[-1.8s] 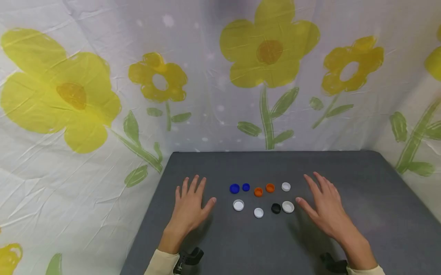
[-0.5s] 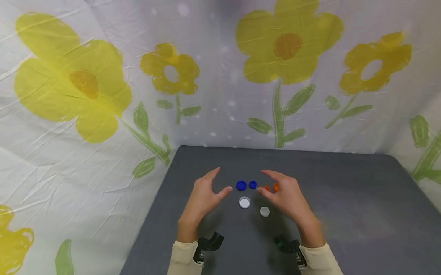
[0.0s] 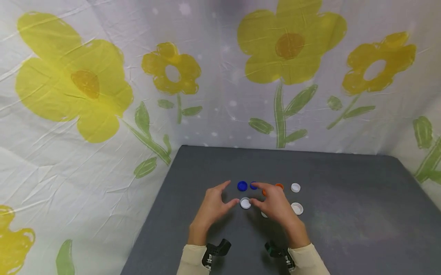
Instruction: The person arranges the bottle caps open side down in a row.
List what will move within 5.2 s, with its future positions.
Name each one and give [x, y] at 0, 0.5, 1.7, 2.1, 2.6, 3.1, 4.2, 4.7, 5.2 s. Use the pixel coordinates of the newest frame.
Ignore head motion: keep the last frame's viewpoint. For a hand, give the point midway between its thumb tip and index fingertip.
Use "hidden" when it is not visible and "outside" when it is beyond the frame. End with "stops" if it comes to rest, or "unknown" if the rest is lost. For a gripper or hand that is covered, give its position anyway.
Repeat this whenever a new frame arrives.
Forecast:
large white bottle cap: [245, 203] [245, 203] [244, 203] [243, 205] [238, 202] [239, 206] [230, 234] stops
left hand: [230, 190] [238, 199] [236, 202] [235, 204] [232, 202] [230, 203] [226, 231] [235, 210] [251, 201]
right hand: [247, 192] [245, 201] [242, 201] [241, 202] [239, 204] [239, 206] [228, 235] [248, 211] [265, 201]

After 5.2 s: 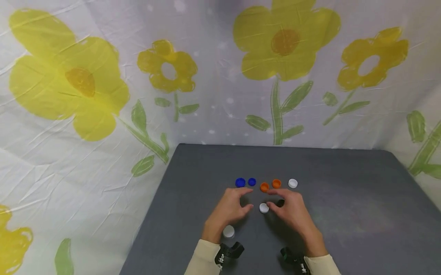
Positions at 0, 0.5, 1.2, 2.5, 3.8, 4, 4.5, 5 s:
white bottle cap with green logo: [264, 208] [264, 207] [264, 206] [254, 203] [247, 228] [245, 233] stops
left hand: [249, 198] [258, 205] [259, 205] [249, 202] [243, 226] [242, 230] [241, 231] [257, 207]
right hand: [262, 197] [261, 205] [261, 205] [256, 203] [244, 229] [241, 234] [243, 236] [271, 208]

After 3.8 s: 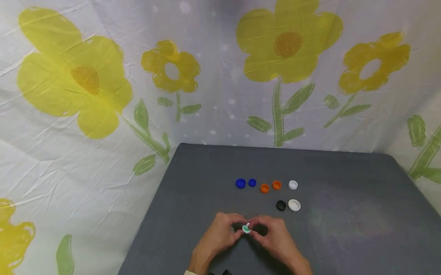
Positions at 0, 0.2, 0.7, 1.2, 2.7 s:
left hand: [243, 226] [242, 231] [241, 232] [257, 208] [276, 201]
right hand: [244, 230] [241, 234] [243, 236] [271, 208] [279, 201]

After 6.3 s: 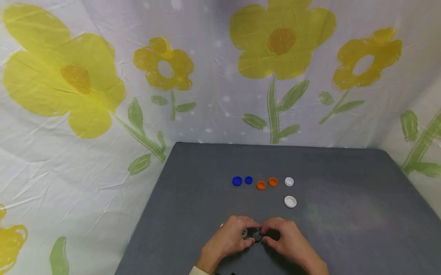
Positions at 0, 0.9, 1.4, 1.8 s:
left hand: [253, 231] [280, 193] [284, 196] [283, 199]
right hand: [257, 234] [288, 192] [289, 196] [289, 201]

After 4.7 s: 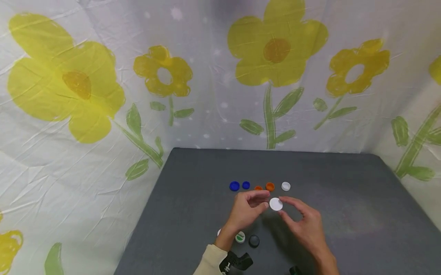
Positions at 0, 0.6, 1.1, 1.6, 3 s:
large off-white bottle cap: [276, 204] [276, 226] [272, 240] stops
left hand: [266, 199] [271, 225] [266, 238] [265, 239] [226, 177]
right hand: [274, 204] [274, 226] [269, 241] [268, 243] [236, 178]

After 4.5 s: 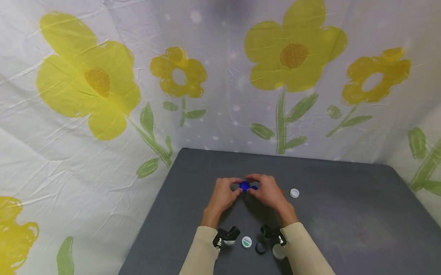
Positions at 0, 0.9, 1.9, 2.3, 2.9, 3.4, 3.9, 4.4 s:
large blue bottle cap: [245, 186] [251, 201] [247, 199] [245, 198] [246, 199] [235, 211] [231, 219] [231, 221]
left hand: [238, 185] [243, 201] [240, 198] [237, 198] [237, 197] [228, 210] [225, 217] [223, 218]
right hand: [243, 183] [249, 199] [251, 198] [246, 198] [246, 199] [234, 210] [229, 218] [229, 218]

